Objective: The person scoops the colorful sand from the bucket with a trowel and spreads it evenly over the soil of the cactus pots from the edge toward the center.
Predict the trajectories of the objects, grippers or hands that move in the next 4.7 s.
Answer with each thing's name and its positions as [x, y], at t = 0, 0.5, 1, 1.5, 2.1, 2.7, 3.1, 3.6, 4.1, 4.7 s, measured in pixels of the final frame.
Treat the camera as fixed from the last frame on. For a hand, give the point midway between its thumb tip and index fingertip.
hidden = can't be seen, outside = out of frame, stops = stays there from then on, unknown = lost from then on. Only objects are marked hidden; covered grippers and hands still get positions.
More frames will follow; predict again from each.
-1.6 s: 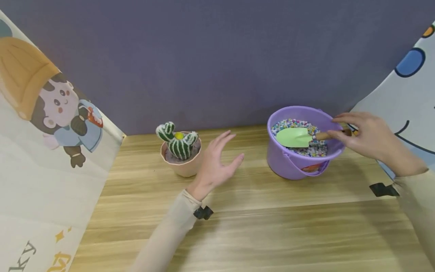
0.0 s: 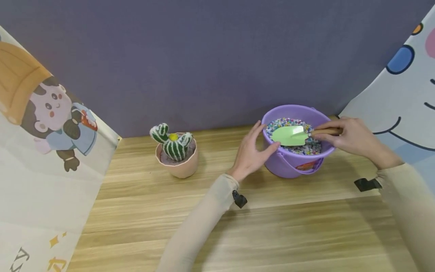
green trowel with wooden handle: [302, 135] [312, 134] [334, 125] [306, 133] [302, 133] [310, 128] [311, 130] [310, 127] [308, 127] [301, 127]
left hand: [275, 133] [275, 134] [276, 134] [276, 134] [275, 134] [275, 134] [275, 134] [272, 134] [263, 136] [251, 138]
right hand: [318, 135] [329, 133] [357, 120] [322, 131] [318, 131] [330, 128] [331, 128] [331, 126] [328, 126] [321, 126]

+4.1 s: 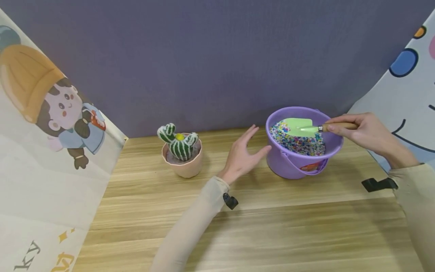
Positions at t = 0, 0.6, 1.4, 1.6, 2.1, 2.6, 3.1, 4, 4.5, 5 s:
green trowel with wooden handle: [311, 128] [304, 128] [291, 131] [287, 132] [278, 135] [266, 138] [256, 139] [240, 143] [231, 144] [227, 146]
left hand: [267, 137] [255, 139] [236, 143] [231, 145] [215, 150] [193, 153] [172, 158] [167, 158] [169, 157] [170, 158]
right hand: [331, 127] [324, 127] [311, 129] [306, 130] [295, 131] [283, 135] [271, 136] [253, 140] [243, 141] [237, 143]

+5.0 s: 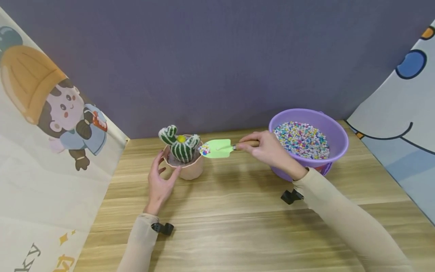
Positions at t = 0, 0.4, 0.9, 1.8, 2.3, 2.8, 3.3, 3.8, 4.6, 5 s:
green trowel with wooden handle: [229, 148] [226, 148] [223, 146] stops
right hand: [239, 146] [235, 145] [232, 143] [225, 140] stops

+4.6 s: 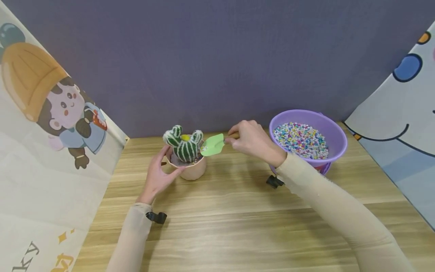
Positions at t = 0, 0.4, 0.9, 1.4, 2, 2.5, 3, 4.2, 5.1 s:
green trowel with wooden handle: [222, 143] [222, 144] [222, 144] [223, 145] [226, 143] [230, 139] [239, 136] [270, 126] [291, 126]
left hand: [177, 155] [178, 155] [178, 156] [178, 157] [170, 151] [168, 147] [178, 146] [217, 149] [233, 152]
right hand: [227, 138] [227, 139] [228, 140] [229, 140] [232, 139] [239, 136] [248, 132] [284, 125] [305, 128]

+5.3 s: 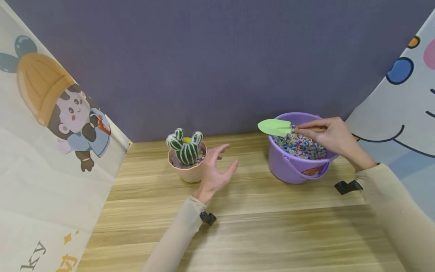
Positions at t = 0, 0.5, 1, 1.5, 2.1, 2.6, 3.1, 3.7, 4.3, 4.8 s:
green trowel with wooden handle: [289, 128] [294, 127] [311, 130] [331, 132] [308, 137] [310, 137] [314, 135] [314, 134] [309, 132] [300, 132]
left hand: [236, 154] [251, 154] [272, 145] [281, 142] stops
right hand: [302, 131] [308, 128] [327, 130] [347, 129] [321, 136] [323, 136] [332, 135] [333, 134] [329, 132] [319, 132]

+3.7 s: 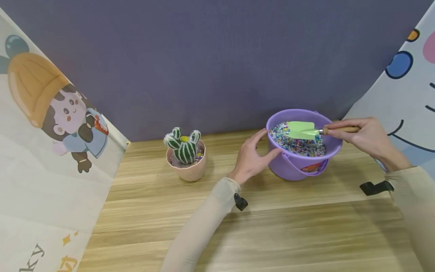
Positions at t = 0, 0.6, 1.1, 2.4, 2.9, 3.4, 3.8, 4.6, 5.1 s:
green trowel with wooden handle: [313, 131] [308, 129] [299, 129] [278, 136] [270, 137] [263, 140] [254, 141] [236, 143] [227, 148]
left hand: [277, 140] [267, 141] [253, 142] [220, 151] [201, 153] [185, 158] [173, 156] [177, 157] [177, 157]
right hand: [333, 130] [328, 128] [318, 129] [295, 134] [287, 136] [277, 138] [269, 138] [250, 140] [239, 145]

